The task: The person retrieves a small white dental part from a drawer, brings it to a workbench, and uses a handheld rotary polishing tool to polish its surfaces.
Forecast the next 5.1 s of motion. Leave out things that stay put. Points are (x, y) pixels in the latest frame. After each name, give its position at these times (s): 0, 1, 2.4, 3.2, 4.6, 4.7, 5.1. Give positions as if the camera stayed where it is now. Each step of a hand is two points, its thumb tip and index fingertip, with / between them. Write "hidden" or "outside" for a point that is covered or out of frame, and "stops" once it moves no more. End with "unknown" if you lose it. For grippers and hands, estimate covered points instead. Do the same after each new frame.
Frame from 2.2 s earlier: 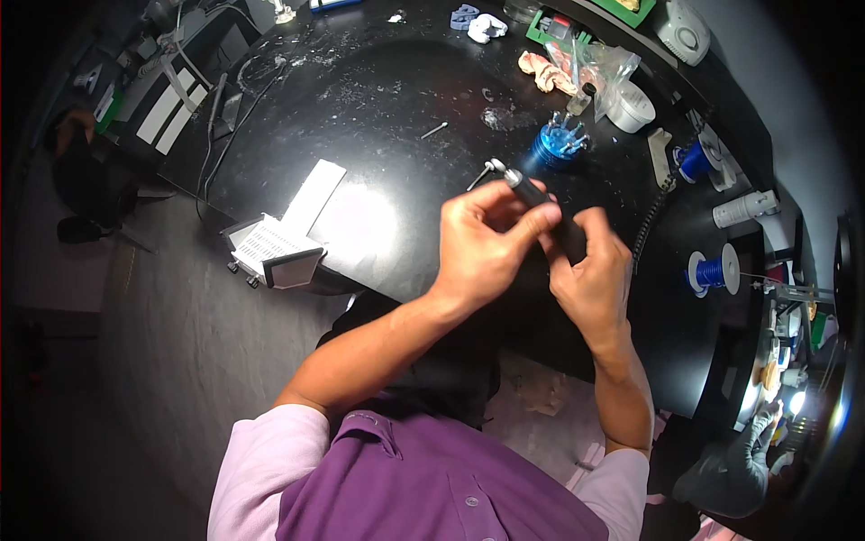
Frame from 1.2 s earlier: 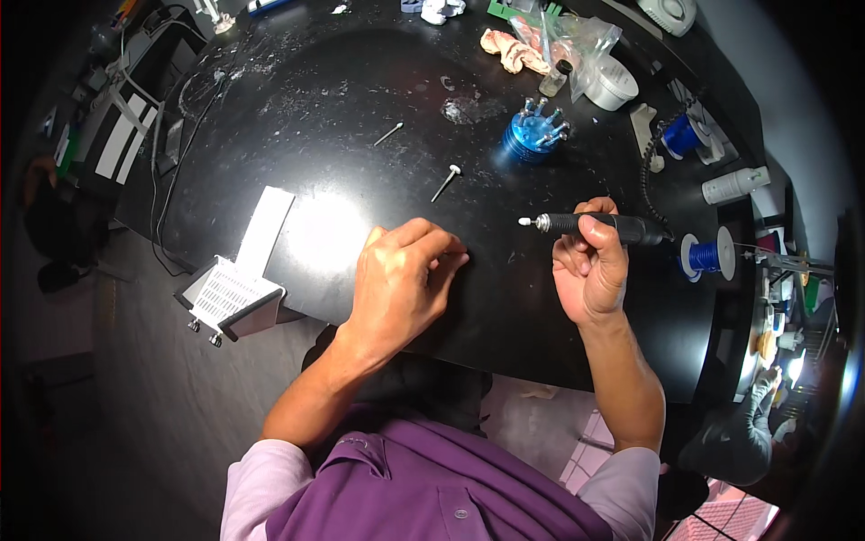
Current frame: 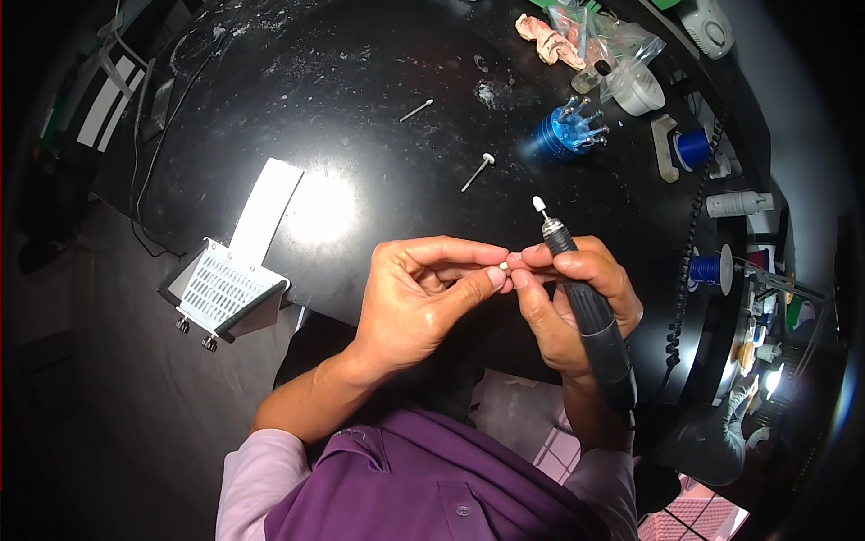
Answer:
black rotary polishing handpiece: (592, 314) (605, 314) stops
white bullet-tipped polishing bit: (539, 206) (543, 221) (510, 273) stops
left hand: (495, 274)/(502, 252) (496, 283)/(493, 272) (493, 280)/(486, 274) stops
right hand: (518, 276)/(553, 251) (569, 309)/(583, 239) (535, 293)/(556, 273) stops

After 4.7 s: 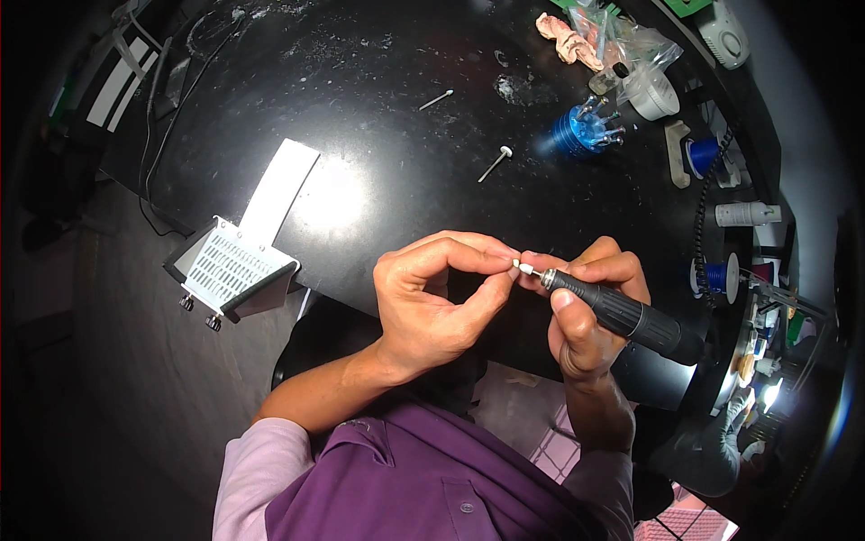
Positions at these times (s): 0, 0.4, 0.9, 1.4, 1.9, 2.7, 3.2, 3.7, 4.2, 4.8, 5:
left hand: (505, 275)/(502, 265) (504, 276)/(502, 268) (504, 274)/(503, 266) (506, 272)/(505, 263) (506, 270)/(504, 257) (501, 272)/(506, 256) (510, 281)/(510, 262) (504, 279)/(508, 266) (506, 284)/(508, 266) (513, 279)/(506, 228) (513, 279)/(504, 223)

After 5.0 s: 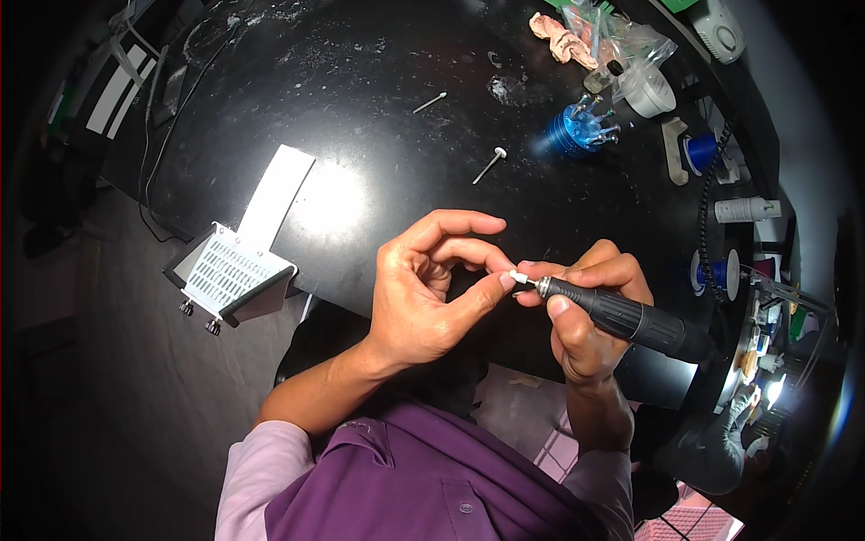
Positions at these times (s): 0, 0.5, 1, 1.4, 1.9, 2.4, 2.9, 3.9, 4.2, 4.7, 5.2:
small white dental crown: (512, 273) (511, 273) (512, 277) (511, 283) (510, 286) stops
left hand: (508, 280)/(498, 224) (509, 280)/(501, 229) (507, 282)/(493, 229) (500, 288)/(486, 239) (498, 289)/(489, 247) (499, 291)/(490, 252) (499, 292)/(492, 253) (502, 293)/(498, 260) (503, 292)/(499, 257) (500, 295)/(495, 261) (499, 295)/(495, 263)

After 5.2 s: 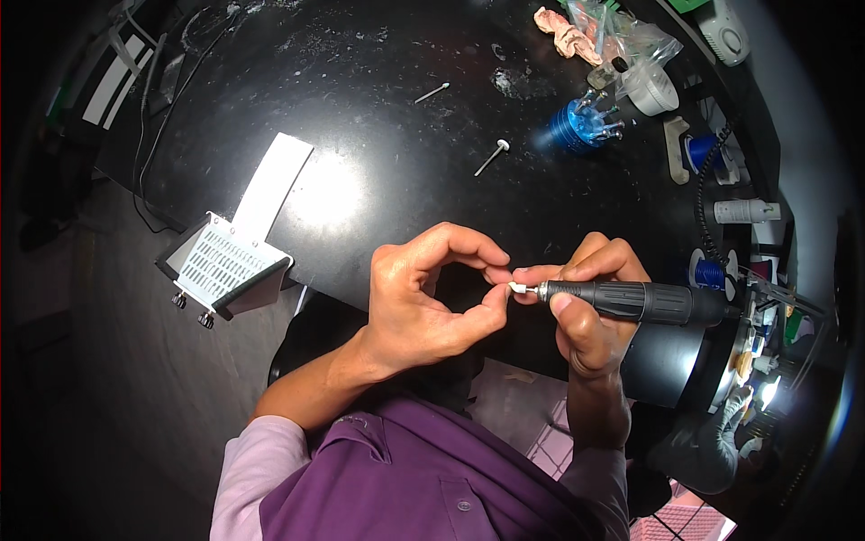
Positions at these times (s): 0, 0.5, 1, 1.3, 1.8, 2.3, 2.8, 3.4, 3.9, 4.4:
left hand: (501, 290)/(497, 257) (504, 286)/(502, 256) (507, 285)/(502, 258) (507, 284)/(502, 256) (506, 288)/(502, 256) (503, 282)/(508, 260) (502, 285)/(509, 272) stops

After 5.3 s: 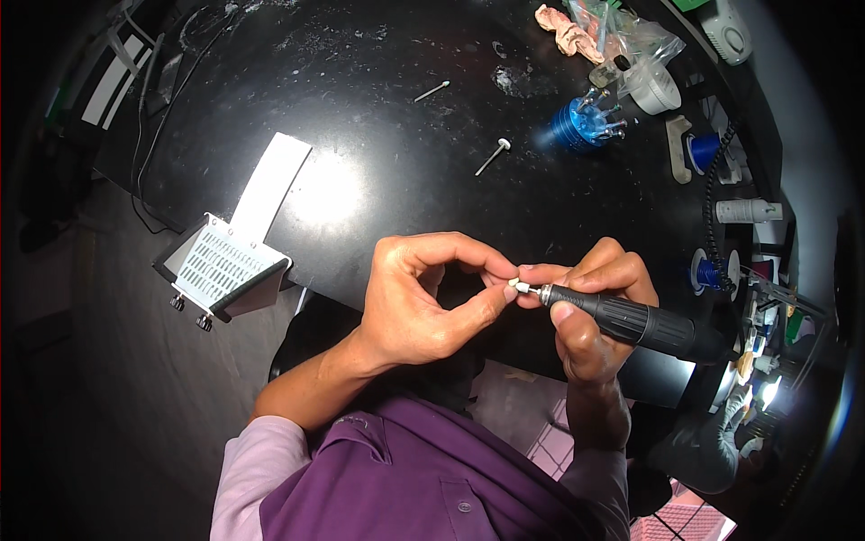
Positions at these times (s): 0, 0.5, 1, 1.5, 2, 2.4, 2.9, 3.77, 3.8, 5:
black rotary polishing handpiece: (629, 321) (629, 322) (634, 321) (632, 324) (630, 322) (620, 334) (618, 336) (619, 334) (619, 334) (635, 328)
white bullet-tipped polishing bit: (524, 288) (524, 285) (529, 287) (525, 289) (527, 283) (520, 283) (518, 283) (518, 280) (518, 280) (535, 268)
left hand: (505, 290)/(511, 270) (505, 296)/(509, 273) (505, 289)/(511, 268) (501, 289)/(505, 244) (505, 287)/(503, 255) (504, 284)/(492, 225) (505, 285)/(485, 223) (501, 285)/(490, 227) (501, 285)/(490, 227) (500, 283)/(499, 248)
right hand: (562, 297)/(581, 277) (562, 294)/(580, 275) (565, 297)/(582, 276) (563, 299)/(581, 276) (563, 297)/(581, 275) (547, 301)/(572, 282) (538, 299)/(568, 283) (542, 297)/(568, 282) (542, 297)/(567, 281) (565, 286)/(589, 269)

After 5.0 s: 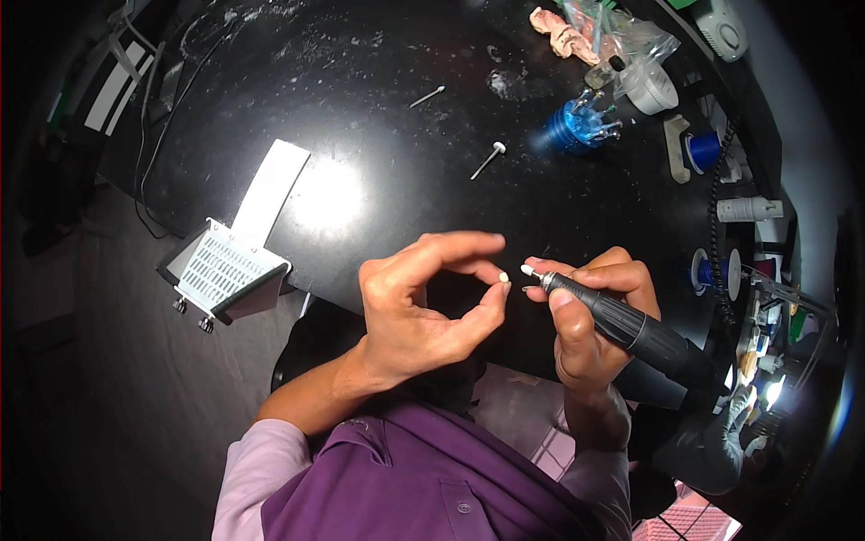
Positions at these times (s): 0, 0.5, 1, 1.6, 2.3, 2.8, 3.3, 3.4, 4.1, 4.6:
black rotary polishing handpiece: (629, 327) (672, 329) (606, 369) (674, 372) (639, 313) (685, 144) (693, 151) (686, 154) (686, 154) hidden
white bullet-tipped polishing bit: (528, 270) (606, 233) (596, 243) (704, 308) (564, 128) (493, 128) (487, 128) (478, 124) (237, 410) (74, 163)
white polishing disc on metal shank: (488, 160) (488, 160) (488, 160) (488, 160) hidden hidden (493, 141) (486, 132) (243, 408) (67, 172)
left hand: (495, 286)/(493, 251) (499, 280)/(509, 258) (610, 291)/(609, 304) (710, 398)/(710, 347) (568, 157)/(557, 157) (486, 148)/(468, 119) (476, 141)/(465, 126) (477, 138)/(464, 124) (244, 417)/(250, 406) (75, 189)/(90, 171)
right hand: (559, 287)/(582, 270) (625, 261)/(638, 256) (556, 333)/(626, 294) (610, 369)/(645, 356) (621, 333)/(624, 338) (678, 149)/(695, 157) (674, 150)/(693, 150) (629, 177)/(638, 173) (508, 231)/(510, 228) (584, 122)/(569, 86)

